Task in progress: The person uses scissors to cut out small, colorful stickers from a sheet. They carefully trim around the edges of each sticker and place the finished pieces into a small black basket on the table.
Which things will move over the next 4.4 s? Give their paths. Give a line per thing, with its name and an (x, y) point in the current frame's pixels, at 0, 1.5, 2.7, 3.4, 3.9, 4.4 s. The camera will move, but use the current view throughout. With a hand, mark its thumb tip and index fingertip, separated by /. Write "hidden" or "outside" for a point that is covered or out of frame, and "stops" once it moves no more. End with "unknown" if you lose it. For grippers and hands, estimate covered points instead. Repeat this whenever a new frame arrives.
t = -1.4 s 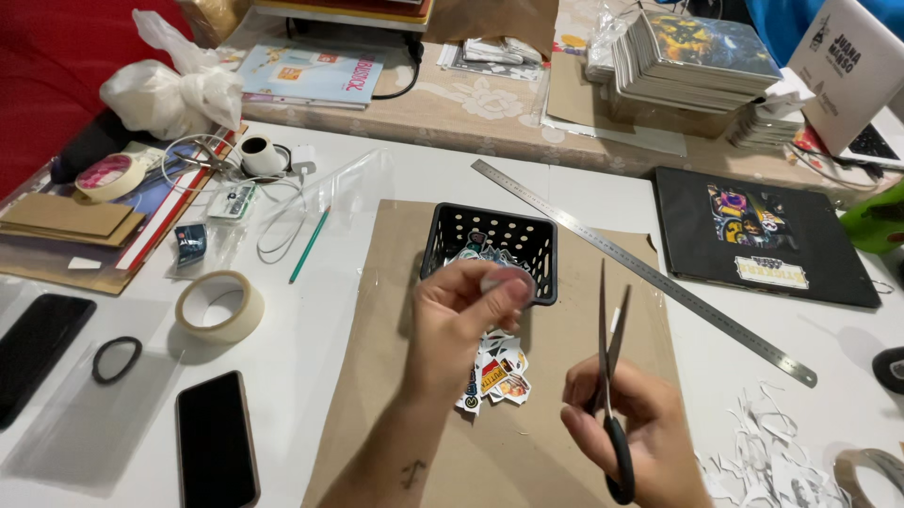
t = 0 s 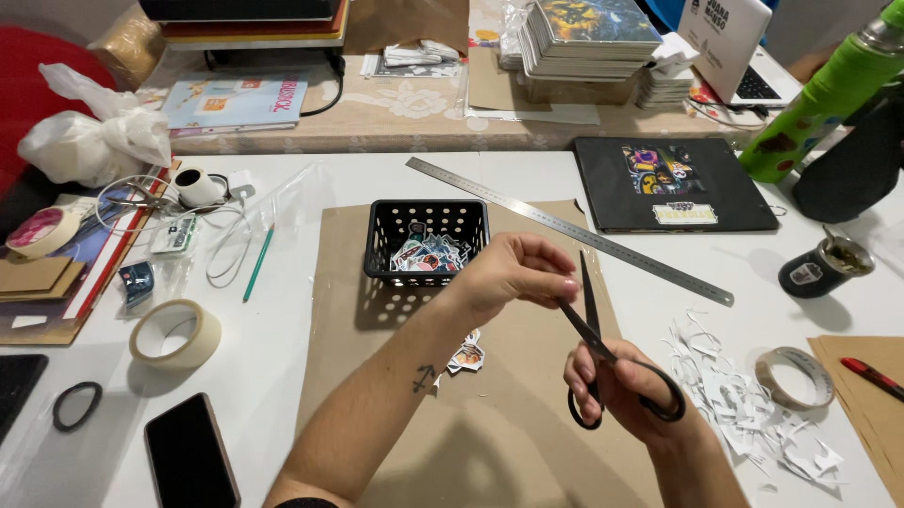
black-handled scissors: (603, 353) (623, 355) (565, 318) (612, 279) (634, 284) (625, 287)
Pac-Man and ghosts sticker: (422, 351) (422, 351) (462, 328) (531, 302) (531, 287) (510, 293)
left hand: (575, 287)/(572, 272) (429, 366)/(427, 339) (460, 320)/(465, 312) (528, 307)/(528, 301) (538, 328)/(519, 273) (517, 295)/(520, 300)
right hand: (621, 370)/(590, 383) (614, 346)/(614, 339) (522, 345)/(532, 311) (550, 303)/(575, 296) (583, 283)/(605, 283) (564, 293)/(587, 294)

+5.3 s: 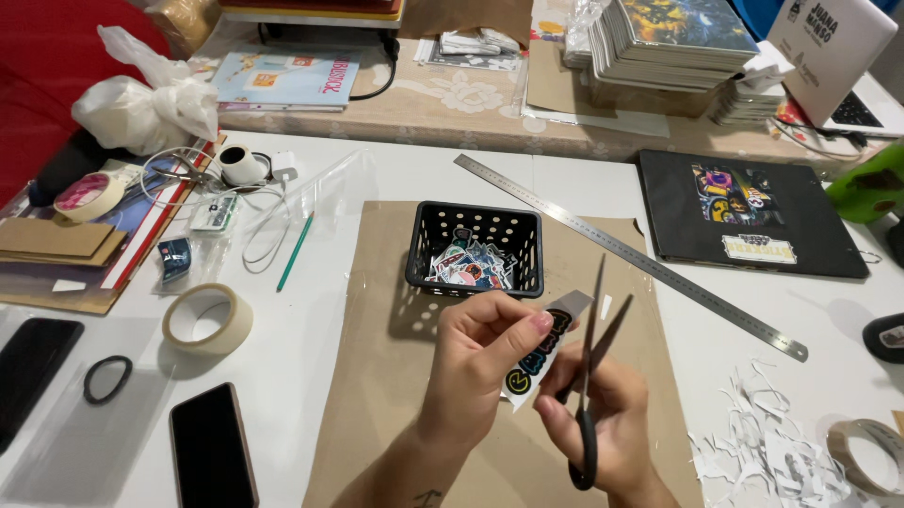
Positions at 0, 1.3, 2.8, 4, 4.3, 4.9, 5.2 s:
black-handled scissors: (586, 378) (586, 369) (578, 405) (606, 376) (586, 372) (596, 369) (598, 370)
Pac-Man and ghosts sticker: (541, 350) (561, 366) (511, 378) (559, 317) (541, 316) (554, 324) (555, 324)
left hand: (546, 321)/(550, 323) (572, 338)/(574, 337) (537, 360)/(536, 353) (574, 356)/(576, 327) (569, 335)/(574, 336) (581, 343)/(585, 345) (585, 342)/(580, 371)
right hand: (538, 397)/(550, 392) (541, 378)/(540, 359) (562, 442)/(566, 441) (554, 402)/(568, 415) (542, 399)/(558, 414) (554, 390)/(568, 406) (555, 391)/(574, 408)

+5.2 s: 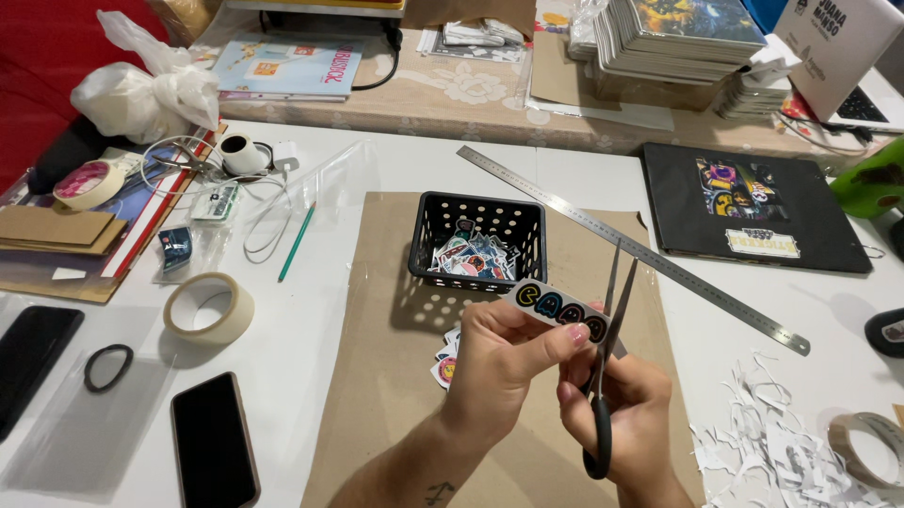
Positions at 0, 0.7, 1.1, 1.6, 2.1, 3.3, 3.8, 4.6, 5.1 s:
black-handled scissors: (603, 360) (602, 365) (597, 367) (590, 371) (583, 375) (580, 376) (585, 377) (594, 373) (595, 371)
Pac-Man and ghosts sticker: (562, 312) (565, 300) (565, 292) (566, 287) (568, 286) (576, 309) (579, 313) (572, 315) (572, 316)
left hand: (592, 330)/(586, 358) (580, 328)/(573, 332) (573, 319)/(568, 319) (563, 314)/(555, 306) (554, 308)/(553, 298) (558, 328)/(558, 314) (563, 331)/(566, 320) (578, 338)/(567, 346) (578, 341)/(564, 347)
right hand: (560, 381)/(579, 398) (561, 389)/(578, 398) (561, 394)/(577, 403) (560, 402)/(572, 408) (556, 406)/(567, 411) (558, 413)/(566, 414) (553, 403)/(567, 408) (560, 396)/(577, 406) (560, 397)/(575, 406)

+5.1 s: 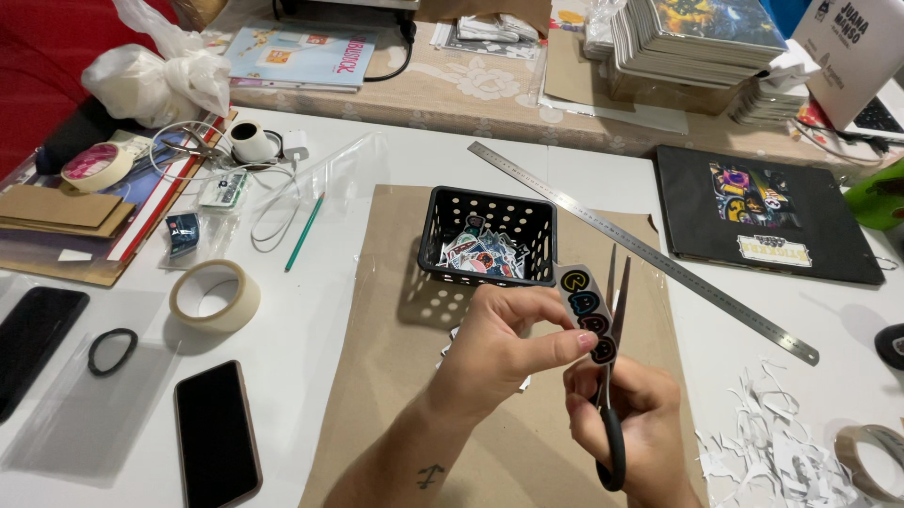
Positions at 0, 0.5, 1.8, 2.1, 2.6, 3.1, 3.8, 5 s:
black-handled scissors: (607, 371) (607, 374) (592, 376) (594, 376) (591, 375) (598, 373) (605, 374) (585, 378)
Pac-Man and ghosts sticker: (589, 315) (591, 308) (577, 327) (580, 326) (579, 329) (586, 330) (592, 333) (555, 332)
left hand: (595, 340)/(580, 345) (588, 331)/(584, 332) (574, 319)/(575, 313) (578, 320)/(577, 315) (576, 322)/(577, 315) (583, 327)/(583, 318) (592, 328)/(581, 347) (562, 301)/(564, 292)
right hand: (571, 396)/(586, 406) (569, 399)/(585, 404) (563, 408)/(570, 408) (565, 405)/(571, 410) (563, 406)/(570, 406) (566, 400)/(584, 408) (570, 397)/(590, 410) (557, 412)/(573, 419)

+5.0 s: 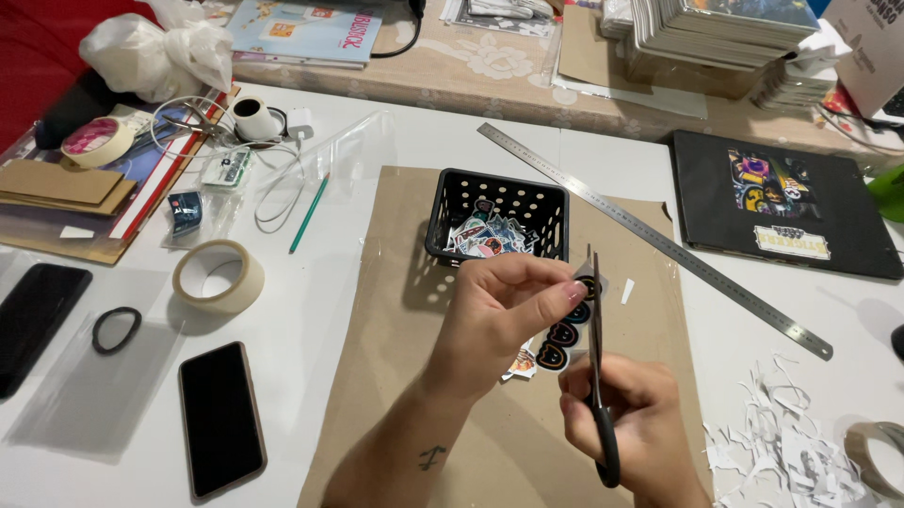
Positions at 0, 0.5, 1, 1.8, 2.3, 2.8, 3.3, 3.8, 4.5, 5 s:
black-handled scissors: (596, 370) (601, 370) (615, 367) (620, 366) (611, 363) (604, 366) (621, 355) (609, 351) (623, 349) (631, 345)
Pac-Man and ghosts sticker: (569, 323) (577, 339) (600, 345) (608, 349) (583, 337) (556, 326) (583, 308) (578, 296) (581, 306) (586, 308)
left hand: (577, 291)/(580, 281) (588, 309)/(588, 299) (598, 318)/(598, 310) (599, 319)/(596, 313) (590, 306)/(593, 304) (575, 296)/(580, 296) (533, 310)/(600, 275) (614, 303)/(613, 276) (618, 314)/(623, 285) (623, 314)/(632, 291)
right hand: (567, 403)/(583, 411) (571, 400)/(586, 408) (577, 390)/(585, 404) (572, 386)/(593, 403) (575, 392)/(592, 403) (572, 401)/(588, 409) (573, 385)/(591, 401) (562, 375)/(578, 388) (575, 368)/(586, 386) (581, 365)/(596, 384)

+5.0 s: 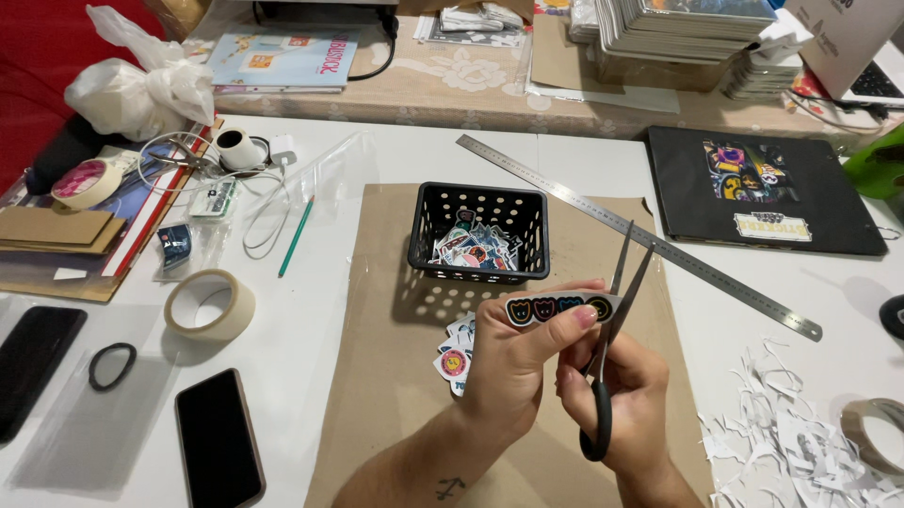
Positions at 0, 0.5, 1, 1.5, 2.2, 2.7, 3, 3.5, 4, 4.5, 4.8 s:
black-handled scissors: (607, 341) (606, 342) (606, 351) (610, 353) (605, 346) (606, 345) (605, 348) (600, 348) (592, 349) stops
Pac-Man and ghosts sticker: (559, 309) (558, 301) (549, 299) (550, 295) (564, 286) (565, 285) (563, 282) (568, 276) (569, 274) (572, 278) (577, 284)
left hand: (594, 313)/(603, 289) (589, 309)/(595, 287) (580, 315)/(584, 297) (580, 314)/(578, 297) (581, 308)/(582, 301) (580, 309)/(585, 304) (575, 307)/(564, 310) (570, 300)/(563, 304) (564, 299)/(560, 288) (565, 303)/(558, 289) (570, 308)/(566, 295)
right hand: (560, 365)/(577, 383) (563, 370)/(580, 385) (571, 382)/(582, 387) (578, 387)/(589, 395) (561, 369)/(580, 381) (563, 369)/(583, 379) (572, 380)/(583, 383) (574, 385)/(580, 388) (567, 387)/(575, 393) stops

